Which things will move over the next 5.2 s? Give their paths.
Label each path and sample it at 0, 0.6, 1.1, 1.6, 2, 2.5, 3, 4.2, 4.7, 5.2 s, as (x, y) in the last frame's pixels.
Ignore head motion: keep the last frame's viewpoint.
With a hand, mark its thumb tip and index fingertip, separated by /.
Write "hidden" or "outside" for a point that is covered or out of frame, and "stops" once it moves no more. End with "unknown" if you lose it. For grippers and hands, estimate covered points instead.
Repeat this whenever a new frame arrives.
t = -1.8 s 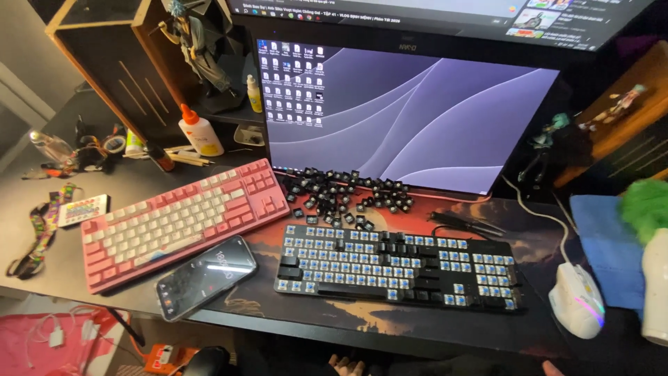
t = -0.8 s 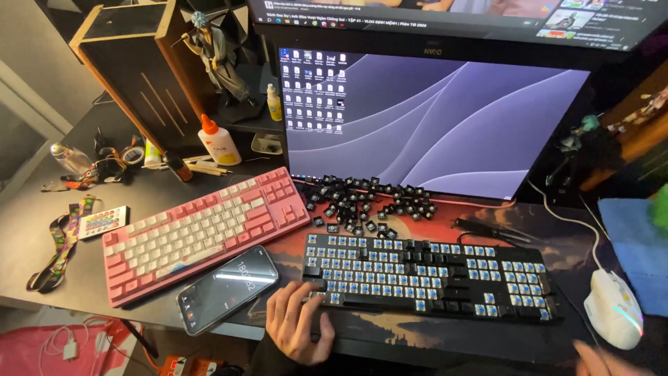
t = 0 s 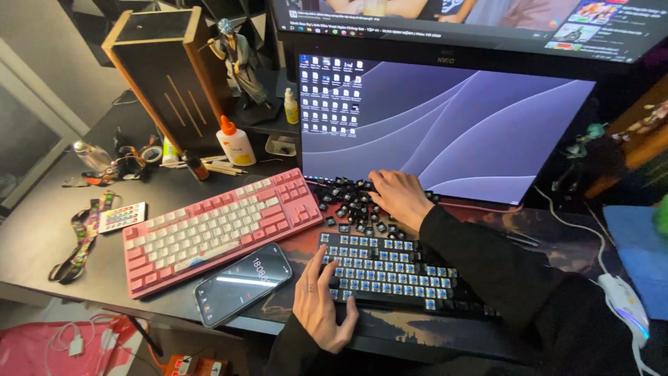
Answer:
black keycap: hidden (383, 178) (390, 187) (369, 240) (350, 289) (349, 293) (352, 295) stops
left hand: (351, 293)/(337, 261) (350, 291)/(336, 262) (347, 291)/(338, 266) (315, 293)/(319, 279) (321, 304)/(333, 288) (331, 310)/(344, 293) (334, 309)/(347, 292) (338, 309)/(351, 291) (338, 300)/(351, 290) (337, 296)/(352, 291)
right hand: (373, 191)/(376, 181) (388, 180)/(382, 177) (395, 189)/(378, 180) (366, 245)/(353, 235) (354, 298)/(347, 287) (351, 302)/(344, 287) (350, 301)/(348, 291) (353, 300)/(351, 290) (351, 299)/(350, 289) (355, 299)/(346, 283)

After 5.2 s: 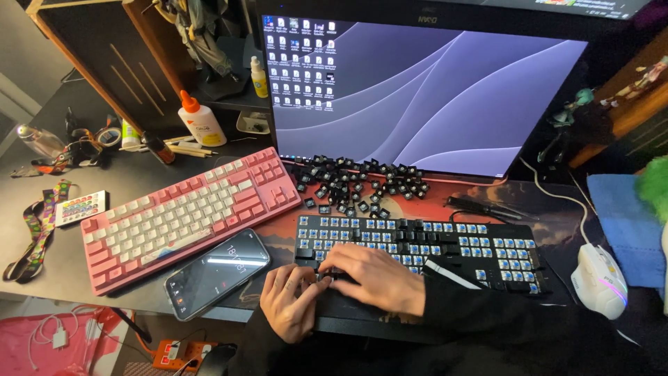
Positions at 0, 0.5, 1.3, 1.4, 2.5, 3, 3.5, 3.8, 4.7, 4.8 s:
left hand: (312, 284)/(328, 277) (304, 297)/(329, 282) (309, 320)/(294, 337) (310, 322)/(294, 340) (344, 296)/(318, 330) (379, 246)/(369, 236) (338, 243)/(329, 223) (295, 279)/(293, 267) (294, 312)/(304, 293) (293, 316)/(305, 289)
right hand: (332, 285)/(322, 269) (365, 180)/(361, 173) (413, 259)/(433, 275) (432, 276)/(448, 295) (451, 249)/(469, 274) (378, 230)/(385, 245) (365, 229)/(375, 240) (362, 259)/(382, 260) (314, 289)/(331, 287) (306, 281)/(317, 279)

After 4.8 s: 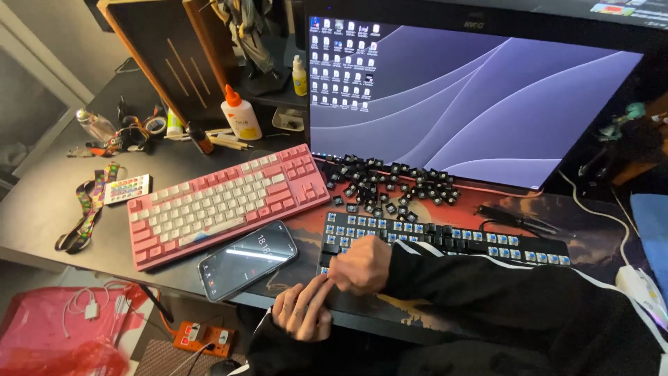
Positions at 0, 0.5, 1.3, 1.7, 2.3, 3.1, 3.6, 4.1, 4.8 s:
right hand: (333, 273)/(343, 273) (311, 246)/(320, 244) (298, 271)/(306, 265) (297, 259)/(305, 254) (347, 258)/(348, 264) (303, 254)/(315, 249) (271, 222)/(284, 219) (287, 226)/(303, 222) (266, 227)/(276, 223)

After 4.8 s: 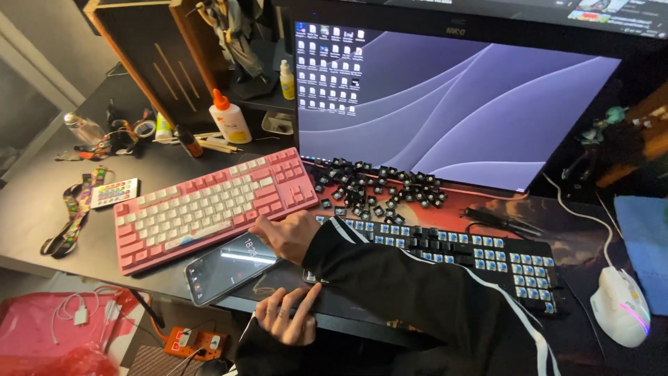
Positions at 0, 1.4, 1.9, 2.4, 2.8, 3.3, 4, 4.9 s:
right hand: (251, 231)/(262, 227) (375, 281)/(379, 286) (374, 201)/(380, 203) (420, 204)/(424, 214) (449, 216)/(457, 220) (433, 219)/(439, 216) (410, 258)/(415, 260) (380, 210)/(382, 211)

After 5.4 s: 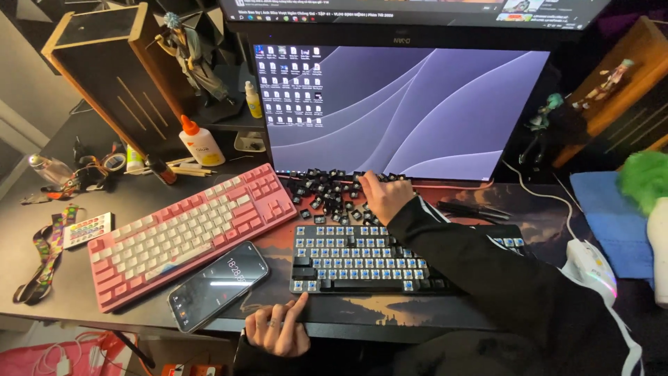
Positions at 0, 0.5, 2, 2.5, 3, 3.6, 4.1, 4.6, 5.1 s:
black keycap: hidden hidden (326, 257) (342, 259) (345, 258) (345, 284) (346, 287) hidden hidden
left hand: (291, 321)/(304, 294) (292, 321)/(303, 294) (392, 361)/(411, 349) unknown
right hand: (362, 179)/(368, 179) (299, 210)/(308, 206) (327, 265)/(319, 256) (338, 270)/(335, 257) (343, 271)/(342, 253) (342, 294)/(344, 277) (347, 300)/(345, 276) (346, 290)/(344, 267) (349, 286)/(343, 268)

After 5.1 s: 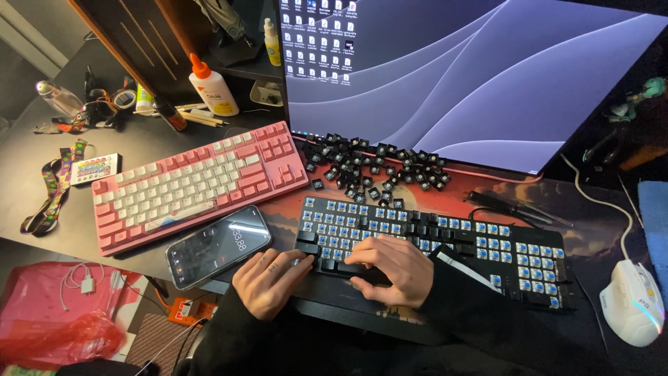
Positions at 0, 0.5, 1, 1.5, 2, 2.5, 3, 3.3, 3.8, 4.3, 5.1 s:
left hand: (306, 262)/(311, 257) (315, 270)/(312, 258) (309, 268)/(313, 264) (308, 268)/(309, 264) (312, 265)/(310, 262) stops
right hand: (351, 279)/(348, 259) (353, 278)/(351, 260) (354, 278)/(351, 262) (356, 275)/(353, 263) (358, 271)/(353, 263) (358, 269)/(353, 263) stops

